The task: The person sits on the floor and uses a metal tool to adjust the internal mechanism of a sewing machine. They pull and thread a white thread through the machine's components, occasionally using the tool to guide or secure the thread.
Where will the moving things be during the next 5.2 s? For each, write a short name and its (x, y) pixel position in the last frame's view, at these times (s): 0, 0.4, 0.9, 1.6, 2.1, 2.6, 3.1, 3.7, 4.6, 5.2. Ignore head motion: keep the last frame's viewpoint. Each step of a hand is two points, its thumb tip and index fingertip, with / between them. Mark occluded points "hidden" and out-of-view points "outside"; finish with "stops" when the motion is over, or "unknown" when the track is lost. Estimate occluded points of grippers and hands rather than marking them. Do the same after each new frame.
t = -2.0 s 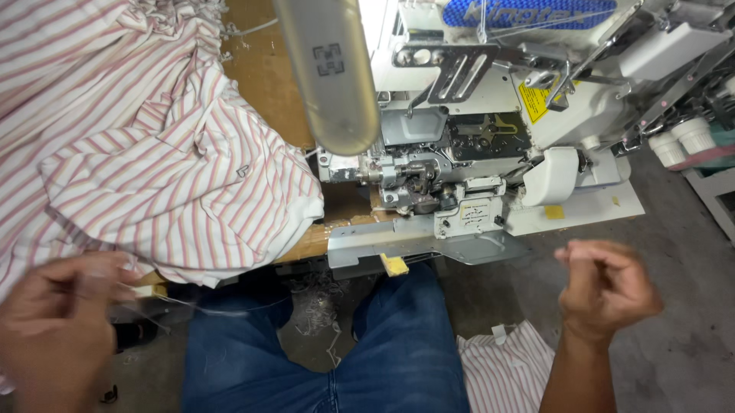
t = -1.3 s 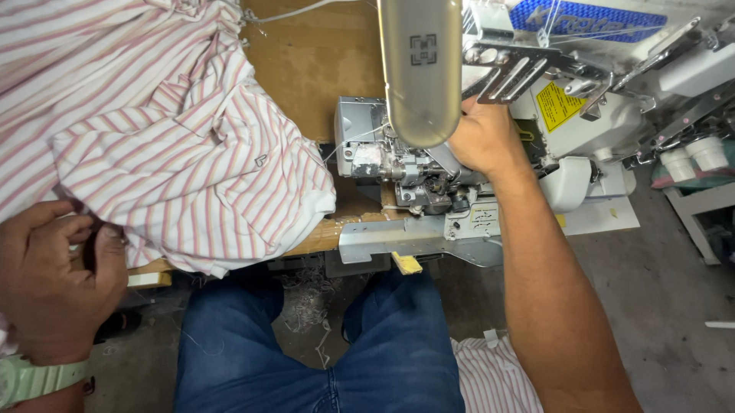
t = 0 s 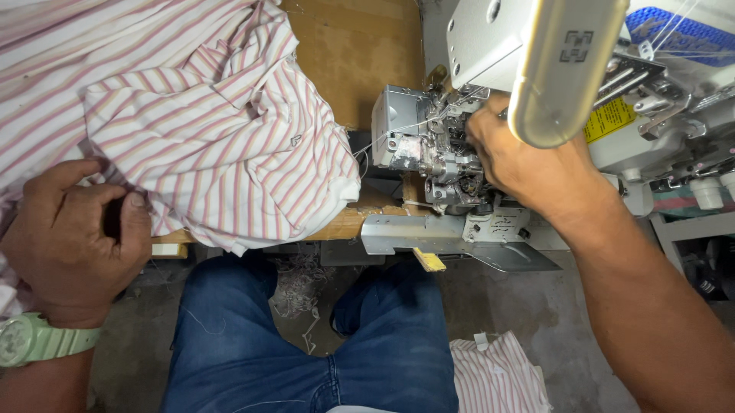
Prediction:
white sewing thread: hidden (510, 125) (428, 240) (431, 259) (416, 267) (451, 262) (423, 254) (394, 226) hidden hidden
left hand: (130, 195)/(119, 199) (132, 199)/(114, 196) (193, 256)/(208, 249) (422, 353)/(432, 331) (404, 352)/(407, 337) (407, 323)/(407, 319) (380, 292)/(378, 299) (348, 271)/(356, 260) outside outside
right hand: (488, 126)/(503, 145) (532, 166)/(545, 175) (408, 360)/(394, 365) (457, 285)/(441, 294) (444, 279)/(437, 285) (458, 278)/(455, 283) (434, 320)/(426, 319) (389, 311)/(389, 314) (355, 328)/(356, 329) outside

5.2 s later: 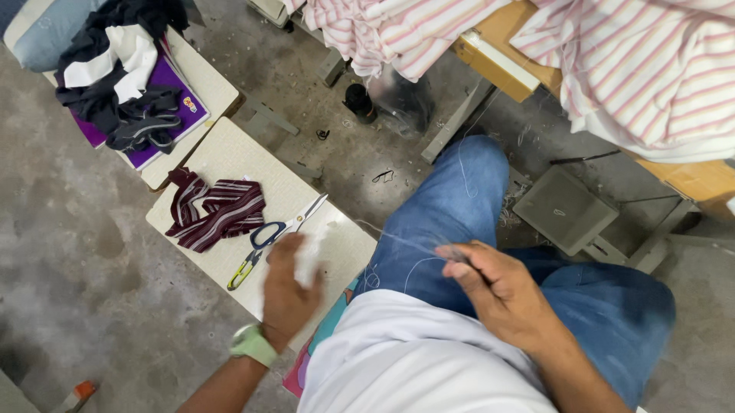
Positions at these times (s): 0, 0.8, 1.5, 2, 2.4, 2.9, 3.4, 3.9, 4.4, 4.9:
metal tweezers: (465, 262) (576, 271) (704, 323) outside outside outside outside outside outside outside
left hand: (319, 276)/(305, 247) (274, 273)/(274, 269) (500, 299)/(502, 227) (384, 204)/(376, 203) (472, 259)/(467, 224) (485, 258)/(477, 233) stops
right hand: (456, 275)/(441, 267) (570, 291)/(558, 270) outside/(664, 295) outside outside outside outside outside outside outside

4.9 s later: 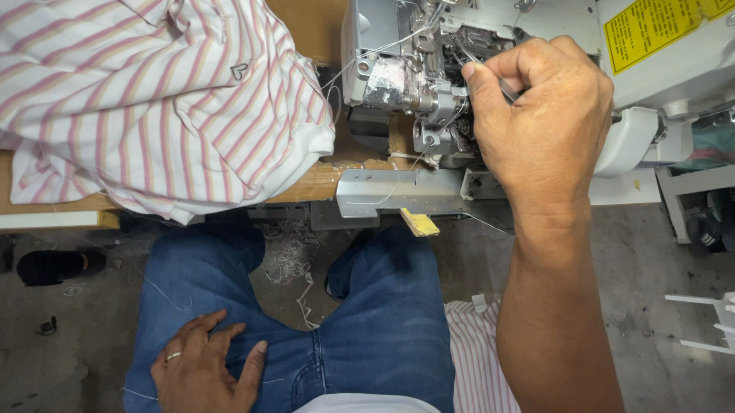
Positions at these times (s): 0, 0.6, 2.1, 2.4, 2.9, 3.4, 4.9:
metal tweezers: (482, 68) (478, 66) (501, 27) (491, 39) (482, 38) (483, 38) (475, 36)
right hand: (471, 70)/(489, 94) (468, 71)/(486, 90) (496, 33)/(523, 38) (493, 49)/(506, 49) (490, 48)/(510, 44) (488, 48)/(508, 52) (483, 43)/(495, 49)

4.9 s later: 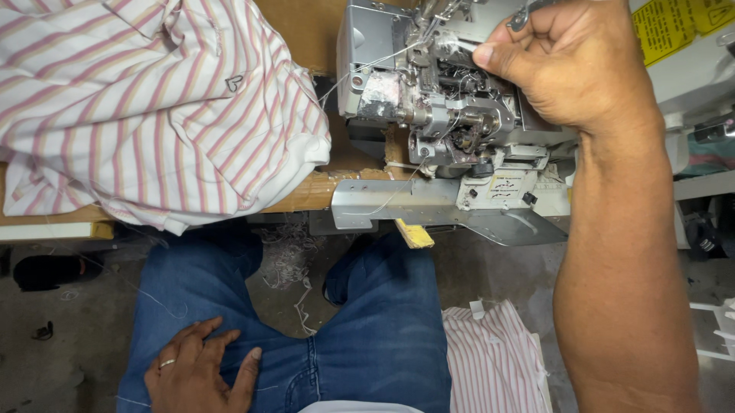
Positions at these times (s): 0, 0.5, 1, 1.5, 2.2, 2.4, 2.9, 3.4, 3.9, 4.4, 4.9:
right hand: (479, 53)/(491, 58) (480, 56)/(498, 55) (486, 47)/(501, 51) (477, 59)/(495, 61) (480, 60)/(503, 65) (483, 57)/(507, 68) (486, 50)/(509, 63) (479, 61)/(500, 62) (479, 58)/(499, 61) (482, 51)/(509, 61) (483, 55)/(516, 69)

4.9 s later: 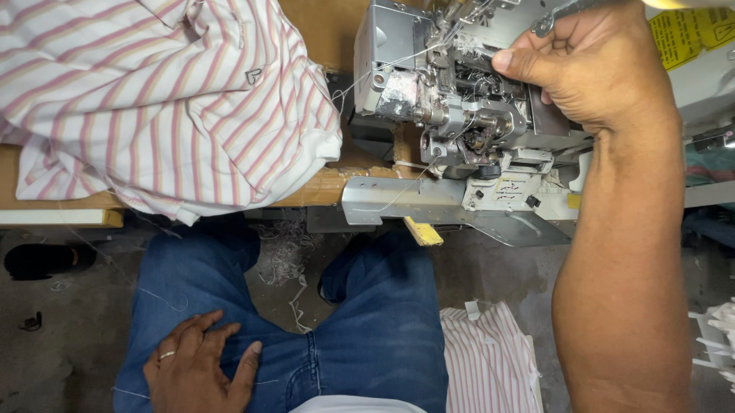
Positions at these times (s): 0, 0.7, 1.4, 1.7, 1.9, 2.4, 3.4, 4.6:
metal tweezers: (488, 55) (424, 255) (518, 118) (493, 98) (489, 92) (489, 84) (485, 85) (478, 81)
left hand: (258, 354)/(240, 336) (366, 322)/(344, 274) (288, 332)/(287, 281) (287, 322)/(281, 299) stops
right hand: (496, 60)/(528, 75) (429, 271)/(446, 265) (523, 143)/(530, 141) (497, 117)/(505, 122) (491, 109)/(500, 115) (491, 101)/(501, 108) (486, 99)/(498, 109) (480, 93)/(492, 109)

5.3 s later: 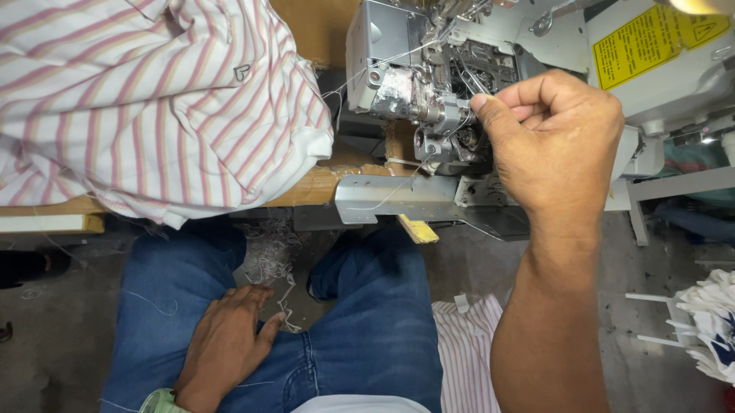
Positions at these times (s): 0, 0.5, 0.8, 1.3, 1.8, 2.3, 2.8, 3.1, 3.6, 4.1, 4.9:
metal tweezers: (478, 87) (471, 72) (496, 86) (486, 53) (482, 47) (477, 48) (477, 48) (476, 48) (471, 48) (482, 76) (477, 72)
right hand: (480, 100)/(493, 113) (472, 84)/(486, 100) (497, 100)/(510, 111) (498, 55)/(516, 75) (493, 50)/(518, 76) (491, 55)/(504, 64) (493, 51)/(516, 67) (491, 55)/(519, 70) (489, 49)/(514, 66) (499, 86)/(517, 98) (486, 84)/(506, 99)

